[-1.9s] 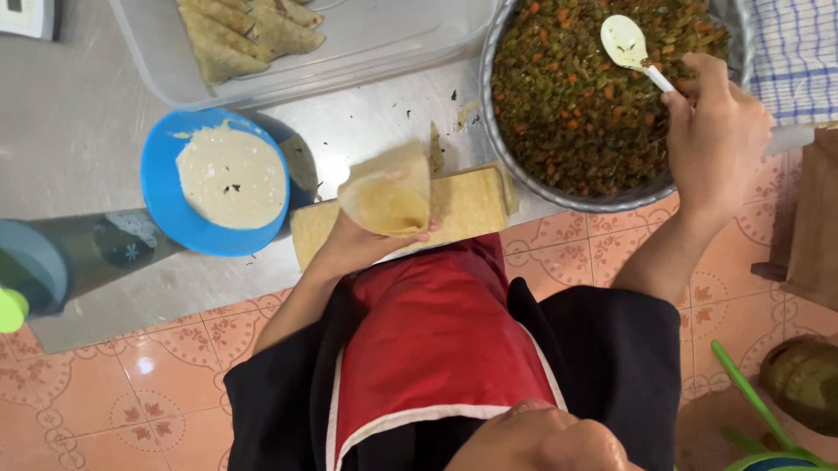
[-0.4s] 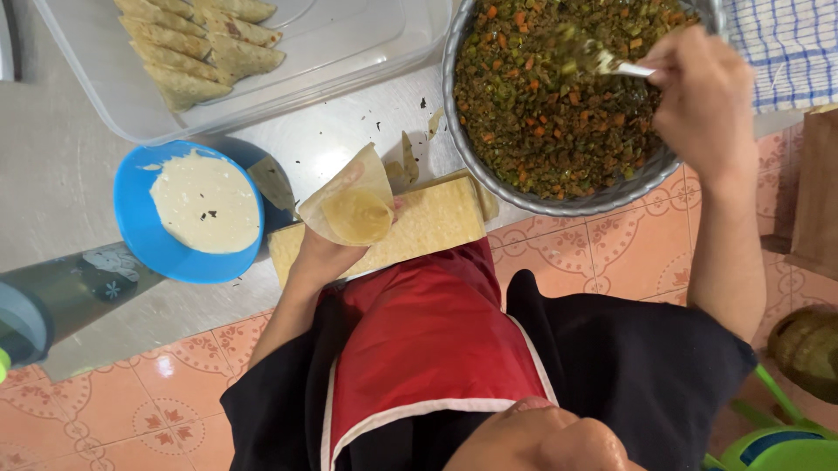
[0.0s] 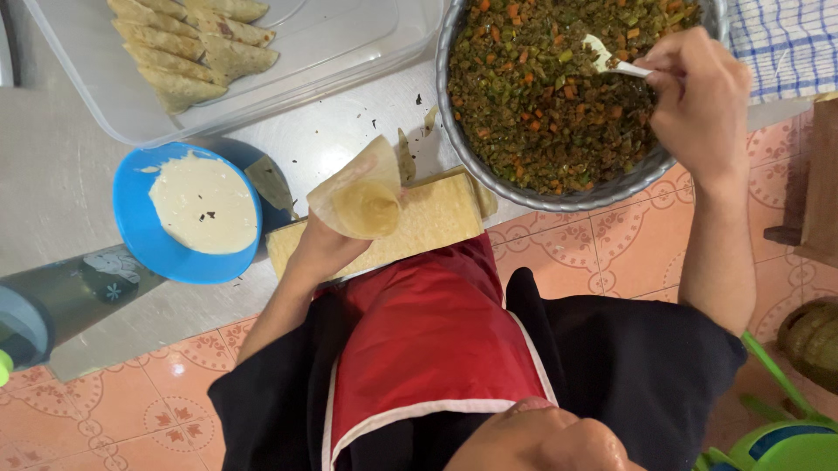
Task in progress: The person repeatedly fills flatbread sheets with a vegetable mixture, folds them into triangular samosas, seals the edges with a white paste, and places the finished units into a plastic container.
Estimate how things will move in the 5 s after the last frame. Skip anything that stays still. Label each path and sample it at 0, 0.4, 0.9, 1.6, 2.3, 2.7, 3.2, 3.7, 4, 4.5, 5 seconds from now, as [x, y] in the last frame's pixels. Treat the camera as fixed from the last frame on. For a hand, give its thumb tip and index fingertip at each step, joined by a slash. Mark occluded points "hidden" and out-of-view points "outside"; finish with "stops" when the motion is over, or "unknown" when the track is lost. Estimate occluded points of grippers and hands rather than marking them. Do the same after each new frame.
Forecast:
white plastic spoon: [626, 68] [700, 39] [657, 38] [619, 66] [633, 38] [606, 55] stops
folded samosa pastry wrapper: [359, 196] [500, 68] [580, 30] [504, 47] [502, 55] [467, 102] [394, 169] [398, 143] [369, 152] [341, 158] [379, 217]
left hand: [392, 213]/[383, 170] [466, 105]/[466, 91] [571, 92]/[564, 16] [501, 98]/[497, 50] [500, 105]/[495, 58] [475, 173]/[479, 114] [363, 168]/[352, 142] [340, 192]/[333, 183] [367, 176]/[378, 160] [375, 206]/[342, 174] [354, 242]/[351, 231]
right hand: [667, 69]/[662, 64] [756, 45]/[756, 41] [678, 65]/[688, 96] [679, 49]/[680, 57] [695, 88]/[697, 80] [488, 183]/[486, 112] [416, 193]/[408, 149] [401, 155]/[399, 130] [399, 165]/[405, 115] [376, 184]/[404, 109] [394, 168]/[391, 117]

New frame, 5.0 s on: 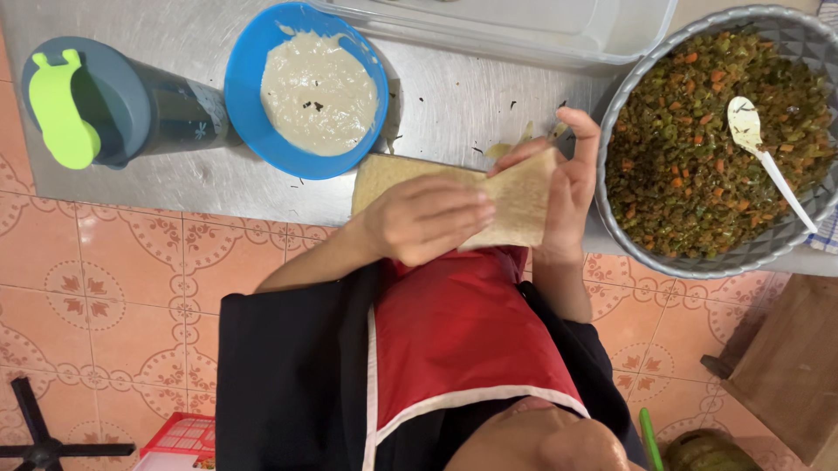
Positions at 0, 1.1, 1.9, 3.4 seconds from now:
folded samosa pastry wrapper: [508, 203] [372, 237] [328, 175] [403, 179]
left hand: [472, 216]/[484, 205] [384, 253]/[381, 202] [348, 200]/[325, 152] [399, 178]/[399, 146]
right hand: [544, 162]/[562, 114] [409, 242]/[388, 221] [284, 116]/[301, 155] [439, 169]/[452, 132]

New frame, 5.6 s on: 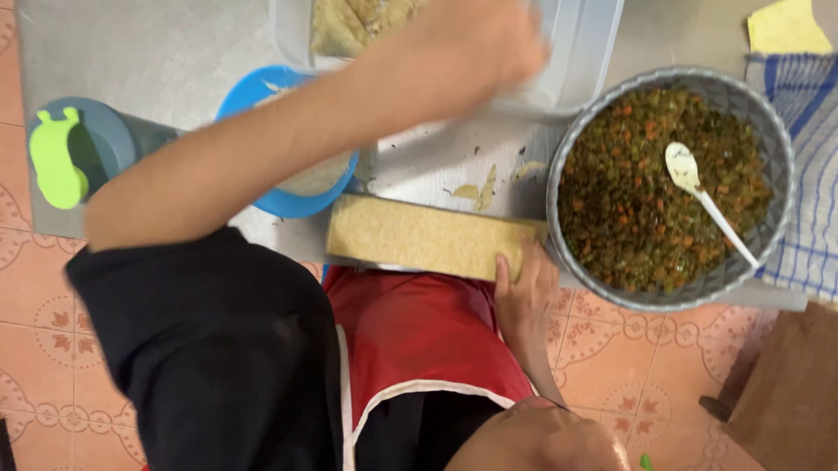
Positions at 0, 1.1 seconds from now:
flat rectangular pastry sheet: [435, 239] [415, 238]
left hand: [499, 120]/[492, 108] [440, 283]/[435, 276]
right hand: [503, 259]/[524, 241] [454, 267]/[477, 235]

